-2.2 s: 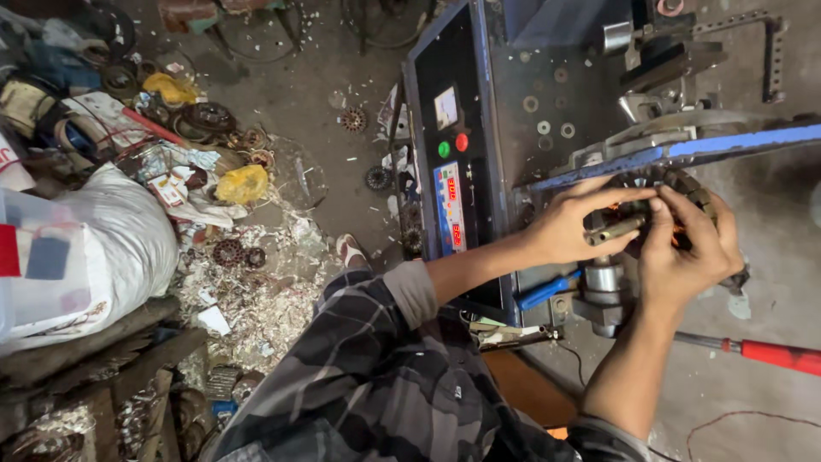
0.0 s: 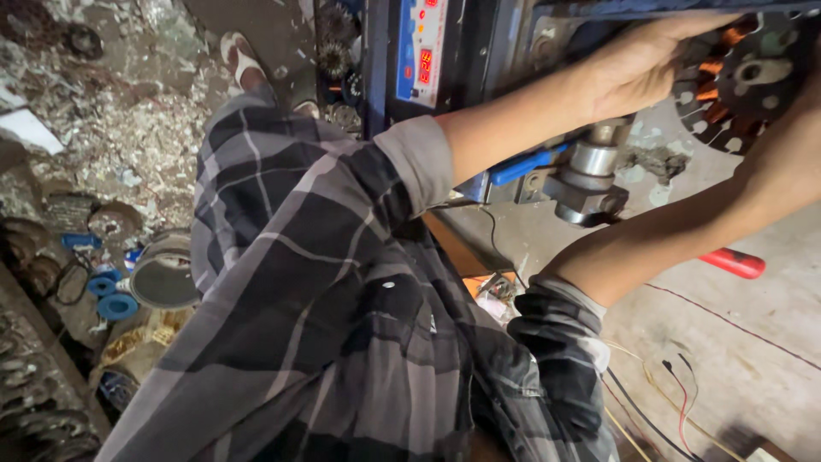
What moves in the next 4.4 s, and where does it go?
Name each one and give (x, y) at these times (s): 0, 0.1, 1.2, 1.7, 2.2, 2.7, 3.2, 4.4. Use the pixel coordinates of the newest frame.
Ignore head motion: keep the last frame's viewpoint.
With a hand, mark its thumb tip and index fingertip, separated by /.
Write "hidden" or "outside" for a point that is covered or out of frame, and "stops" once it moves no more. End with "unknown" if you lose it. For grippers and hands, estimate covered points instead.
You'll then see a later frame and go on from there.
copper-wound motor stator with metal shaft: (750, 77) (750, 76) (748, 82) (748, 59) (738, 69) (738, 70) (734, 63) (725, 93)
left hand: (732, 9)/(764, 14) (729, 12)/(764, 15) outside (685, 22)/(712, 11) (724, 27)/(739, 23) (706, 30)/(722, 19) (715, 18)/(731, 11) (651, 43)/(681, 44)
right hand: outside/(820, 43) outside (772, 60)/(812, 46) (790, 37)/outside (789, 38)/outside (793, 40)/outside (798, 34)/outside (802, 44)/outside

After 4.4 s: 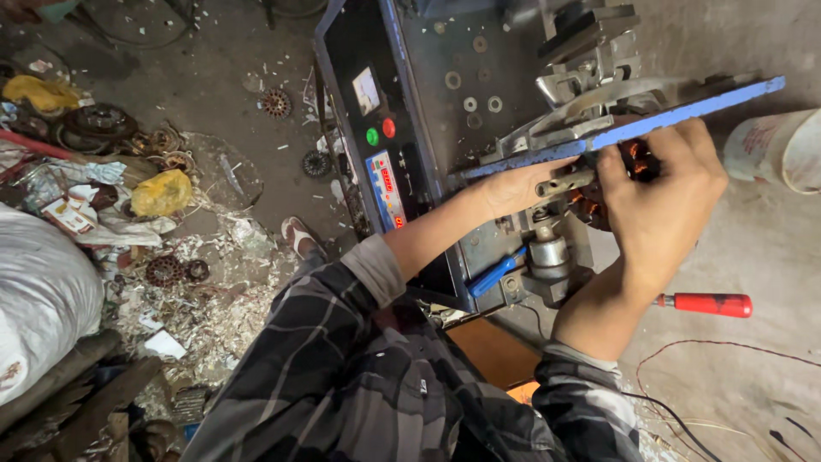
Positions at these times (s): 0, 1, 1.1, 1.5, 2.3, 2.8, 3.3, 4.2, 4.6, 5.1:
left hand: (552, 158)/(581, 148) (584, 152)/(597, 139) (584, 150)/(598, 138) (581, 150)/(593, 143) (590, 149)/(608, 149) (594, 147)/(611, 142) stops
right hand: (612, 150)/(629, 125) (611, 152)/(631, 124) (610, 152)/(630, 123) (610, 149)/(630, 122) (615, 153)/(634, 128) (623, 163)/(636, 135) stops

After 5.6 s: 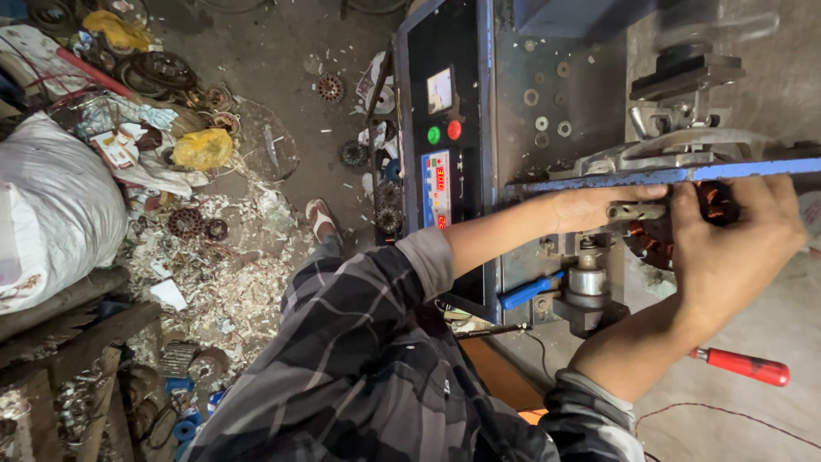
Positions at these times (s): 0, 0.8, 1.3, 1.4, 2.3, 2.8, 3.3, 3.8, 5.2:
left hand: (652, 193)/(667, 189) (646, 193)/(661, 188) (644, 195)/(661, 188) (643, 193)/(657, 186) (641, 195)/(657, 191) (643, 195)/(658, 185) (641, 189)/(656, 178) (503, 220)/(526, 222) (574, 111)/(564, 61)

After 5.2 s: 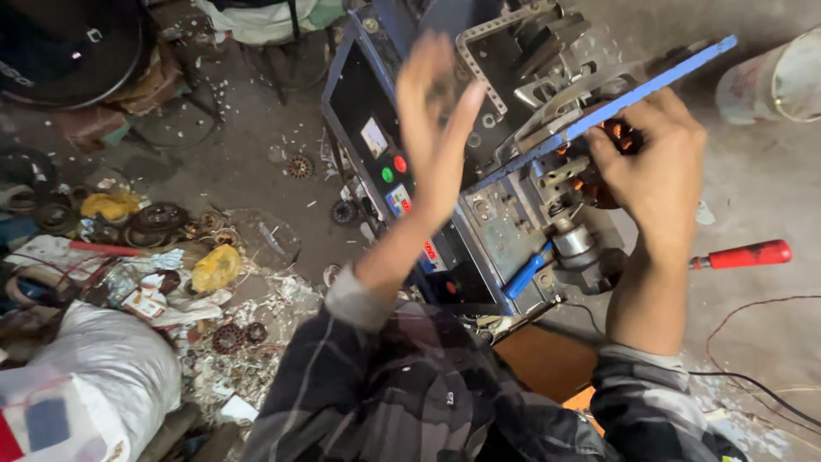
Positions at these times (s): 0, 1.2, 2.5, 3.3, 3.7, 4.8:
copper-wound motor stator with metal shaft: (607, 162) (594, 184) (617, 169) (627, 136) (624, 140) (609, 158)
left hand: (474, 113)/(447, 77) (577, 205)/(574, 157) (568, 140)/(582, 128) (582, 110)/(591, 96) (570, 131)/(602, 124) (488, 201)/(503, 190)
right hand: (595, 138)/(602, 111) (594, 172)/(629, 162) (619, 150)/(629, 133) (620, 116)/(628, 102) (623, 121)/(628, 98) (607, 135)/(619, 115)

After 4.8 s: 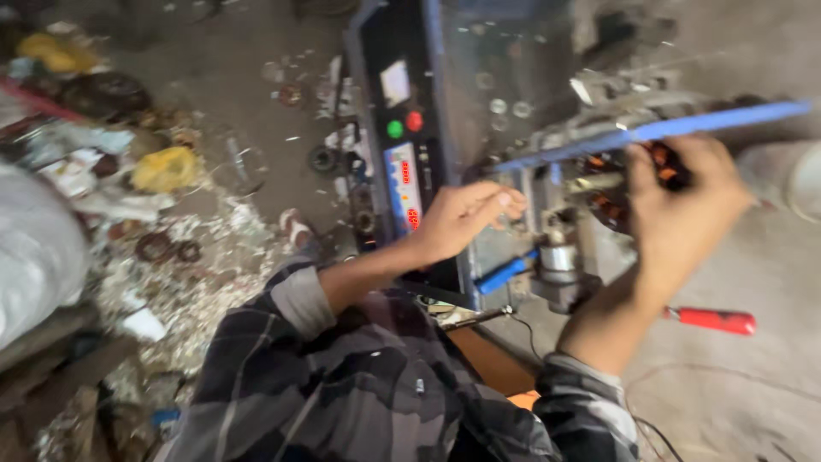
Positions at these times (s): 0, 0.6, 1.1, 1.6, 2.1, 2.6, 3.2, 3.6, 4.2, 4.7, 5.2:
left hand: (495, 189)/(511, 183) (607, 154)/(622, 143) (610, 158)/(624, 148) (607, 153)/(623, 144) (606, 150)/(621, 139) (587, 154)/(603, 148) (587, 157)/(602, 144) (598, 158)/(612, 148) (612, 153)/(627, 145) (614, 153)/(630, 140) (615, 147)/(631, 138)

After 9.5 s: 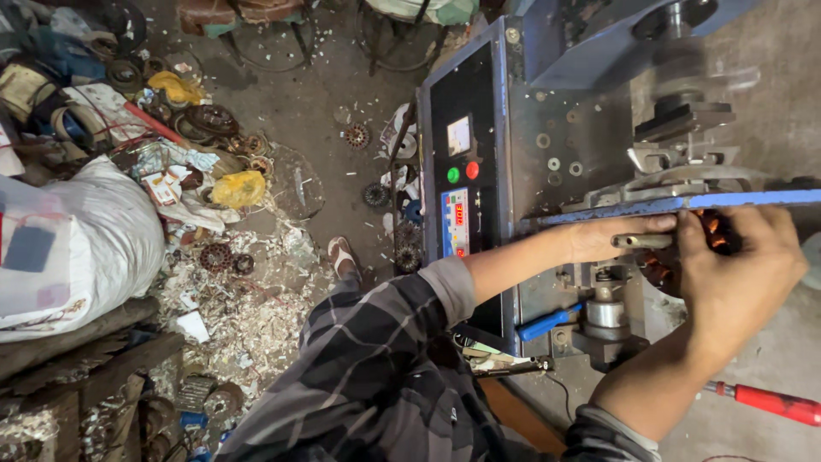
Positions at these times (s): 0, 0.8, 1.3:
left hand: (668, 220)/(687, 217) (652, 225)/(666, 220) (659, 221)/(676, 218)

